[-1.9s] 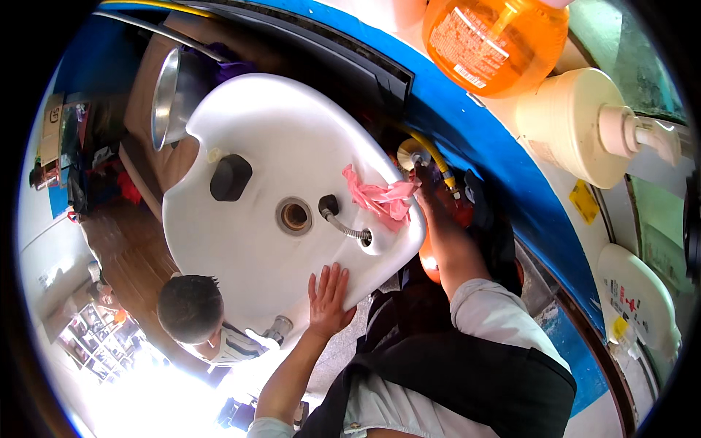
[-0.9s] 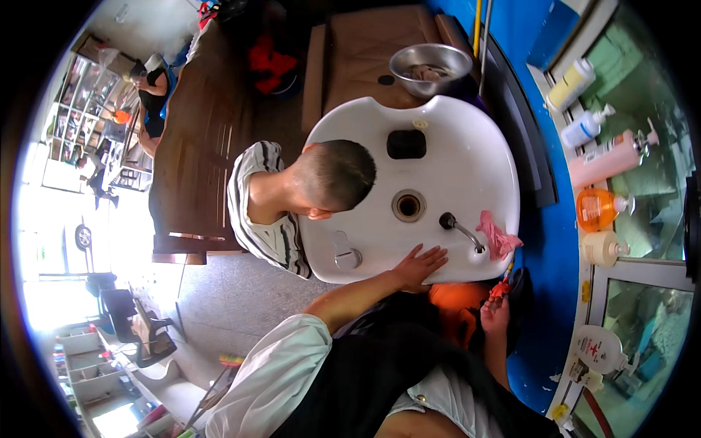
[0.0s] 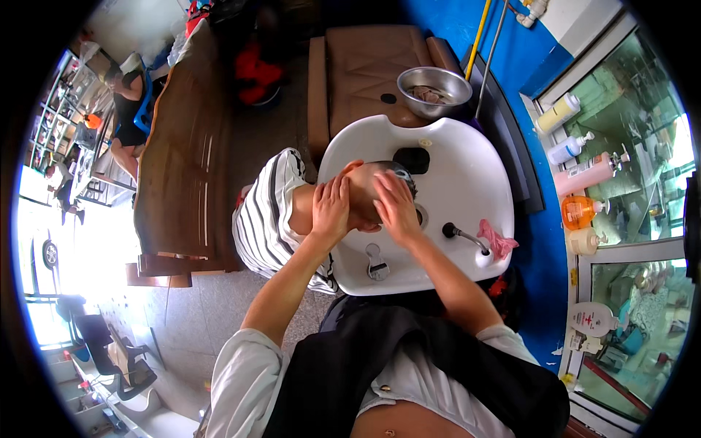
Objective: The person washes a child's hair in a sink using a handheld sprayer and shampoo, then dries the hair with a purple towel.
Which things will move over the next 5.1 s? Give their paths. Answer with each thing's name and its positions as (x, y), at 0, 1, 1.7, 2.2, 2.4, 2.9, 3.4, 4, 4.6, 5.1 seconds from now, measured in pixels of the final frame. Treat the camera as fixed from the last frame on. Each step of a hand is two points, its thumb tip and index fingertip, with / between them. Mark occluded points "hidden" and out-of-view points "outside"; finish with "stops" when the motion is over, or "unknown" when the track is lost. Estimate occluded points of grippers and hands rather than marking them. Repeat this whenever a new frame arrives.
left hand: (366, 221)/(347, 175) (370, 215)/(348, 174) (371, 214)/(345, 168) (363, 207)/(347, 167) (357, 208)/(344, 169) (362, 208)/(348, 168) (366, 205)/(347, 164) (360, 208)/(338, 167) (359, 196)/(333, 154) (347, 191)/(333, 156)
right hand: (381, 197)/(383, 178) (371, 186)/(363, 175) (406, 159)/(397, 153) (389, 185)/(379, 165) (382, 211)/(365, 198) (388, 151)/(381, 156) (391, 158)/(380, 164) (367, 153)/(358, 155) (387, 159)/(394, 145) (406, 164)/(397, 155)

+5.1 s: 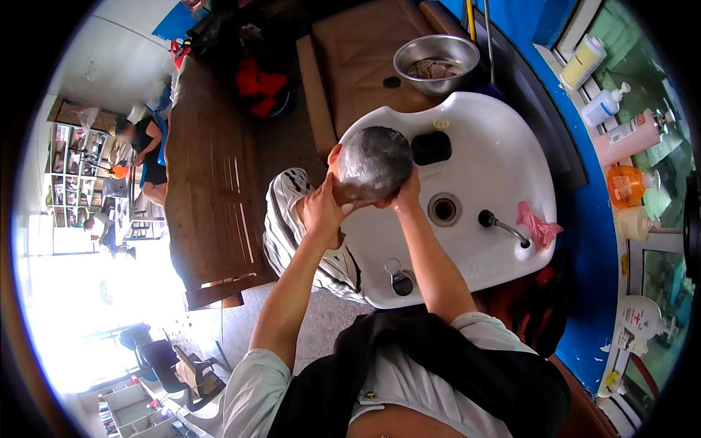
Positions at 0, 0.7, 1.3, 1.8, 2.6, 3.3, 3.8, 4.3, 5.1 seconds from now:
left hand: (354, 206)/(330, 173) (380, 210)/(337, 169) (388, 206)/(341, 165) (396, 199)/(350, 159) (392, 202)/(350, 165) (392, 204)/(354, 162) (389, 212)/(346, 173) (407, 244)/(390, 211) (390, 216)/(358, 169)
right hand: (412, 160)/(401, 151) (408, 142)/(405, 142) (387, 140)/(385, 141) (381, 135)/(378, 145) (364, 156)/(363, 159) (395, 150)/(395, 145) (379, 183)/(374, 174) (375, 171)/(370, 165) (383, 153)/(378, 156)

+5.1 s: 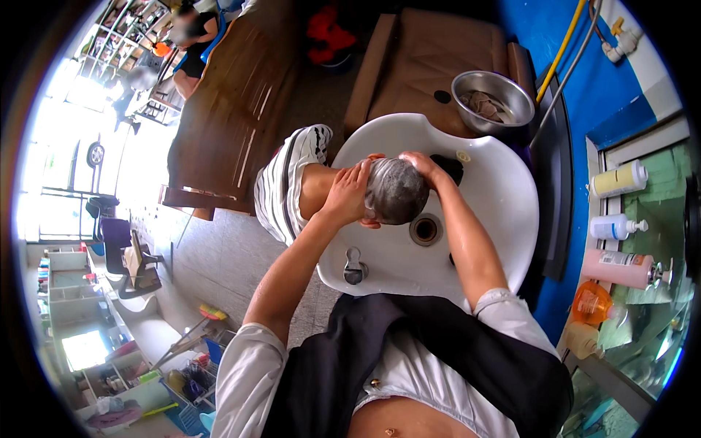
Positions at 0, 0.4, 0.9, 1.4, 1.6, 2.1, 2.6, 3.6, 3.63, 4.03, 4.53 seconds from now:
left hand: (370, 215)/(362, 162) (370, 218)/(359, 162) (367, 213)/(351, 160) (362, 204)/(357, 155) (360, 197)/(360, 154) (353, 201)/(351, 158) (366, 208)/(362, 161) (380, 200)/(366, 156) (379, 200)/(365, 156) (380, 204)/(365, 159) (381, 210)/(353, 157)
right hand: (392, 158)/(386, 159) (399, 172)/(395, 172) (401, 188)/(404, 178) (393, 197)/(399, 189) (399, 186)/(411, 178) (410, 195)/(410, 186) (425, 192)/(420, 185) (404, 167)/(396, 167) (403, 167)/(395, 166) (387, 163)/(380, 164) (370, 169)/(365, 167)

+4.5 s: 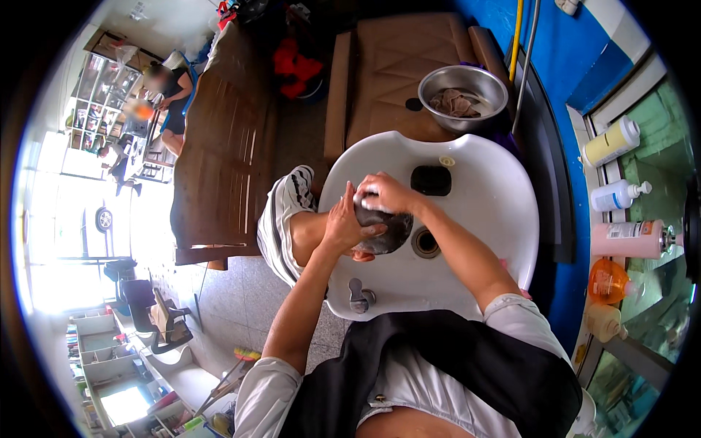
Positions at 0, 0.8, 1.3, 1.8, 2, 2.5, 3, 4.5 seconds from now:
black handheld sprayer with metal hose: (463, 265) (463, 265) (463, 265) (463, 265) (463, 265) (463, 265) (454, 264) (392, 267)
left hand: (384, 230)/(349, 181) (368, 239)/(351, 183) (354, 238)/(343, 187) (349, 234)/(336, 185) (362, 238)/(347, 184) (377, 247)/(354, 202) (368, 278)/(368, 269) (447, 245)/(450, 234)
right hand: (367, 191)/(362, 189) (384, 224)/(382, 203) (403, 190)/(394, 189) (356, 201)/(356, 200) (391, 174)/(381, 180) (432, 195)/(411, 207) (458, 266)/(458, 249) (401, 283)/(395, 244)

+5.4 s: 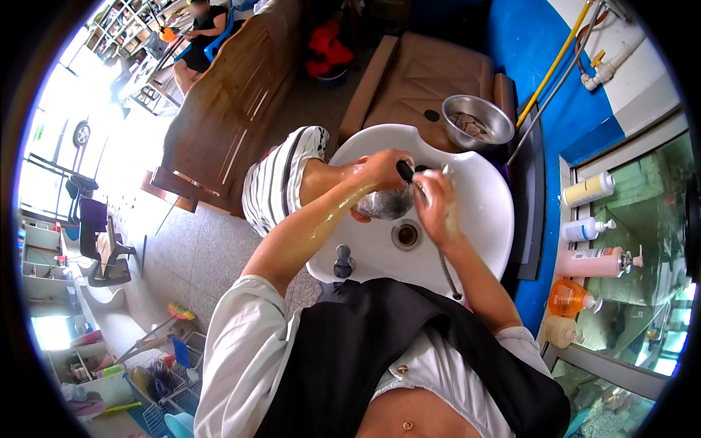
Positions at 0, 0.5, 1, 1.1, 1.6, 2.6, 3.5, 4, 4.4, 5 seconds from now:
black handheld sprayer with metal hose: (405, 171) (409, 141) (396, 128) (401, 127) (402, 131) (402, 129) (392, 150) (394, 149) (395, 138) (398, 127)
left hand: (407, 187)/(411, 168) (404, 156)/(411, 133) (397, 147)/(401, 117) (399, 147)/(402, 117) (403, 152)/(401, 123) (399, 150)/(398, 122) (391, 168)/(390, 138) (394, 163)/(391, 136) (397, 153)/(392, 131) (396, 143)/(389, 122)
right hand: (414, 195)/(414, 183) (386, 170)/(391, 165) (371, 174)/(376, 169) (384, 168)/(390, 168) (400, 174)/(404, 169) (313, 193)/(310, 170) (366, 223)/(361, 214) (370, 218)/(361, 206) (376, 193)/(375, 177) (375, 162)/(377, 161)

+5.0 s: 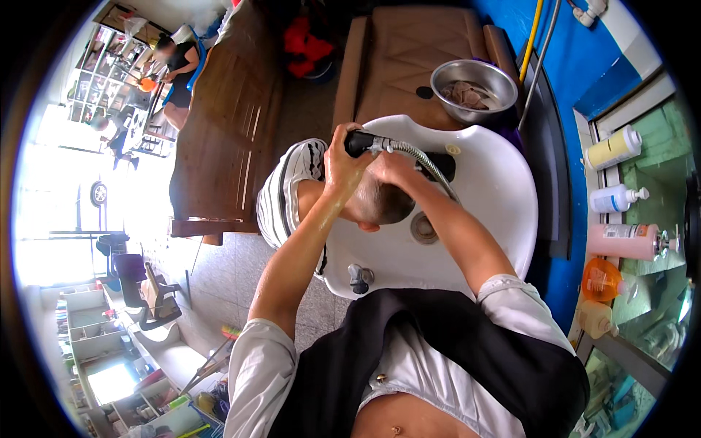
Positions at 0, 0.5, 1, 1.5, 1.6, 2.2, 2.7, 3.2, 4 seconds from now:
black handheld sprayer with metal hose: (359, 142) (369, 146) (366, 155) (370, 157) (360, 160) (377, 166) (389, 149) (377, 164) (371, 173)
left hand: (375, 149)/(360, 128) (381, 153)/(367, 136) (386, 158)/(375, 142) (384, 159)/(371, 149) (379, 161)/(367, 151) (394, 170)/(384, 157) (394, 162)/(391, 140) (387, 177)/(383, 152) (381, 190)/(379, 160)
right hand: (364, 170)/(368, 165) (371, 164)/(371, 159) (385, 167)/(378, 163) (388, 175)/(385, 168) (379, 183)/(379, 176) (402, 180)/(400, 171) (317, 204)/(321, 185) (392, 185)/(400, 176) (326, 211)/(332, 194)

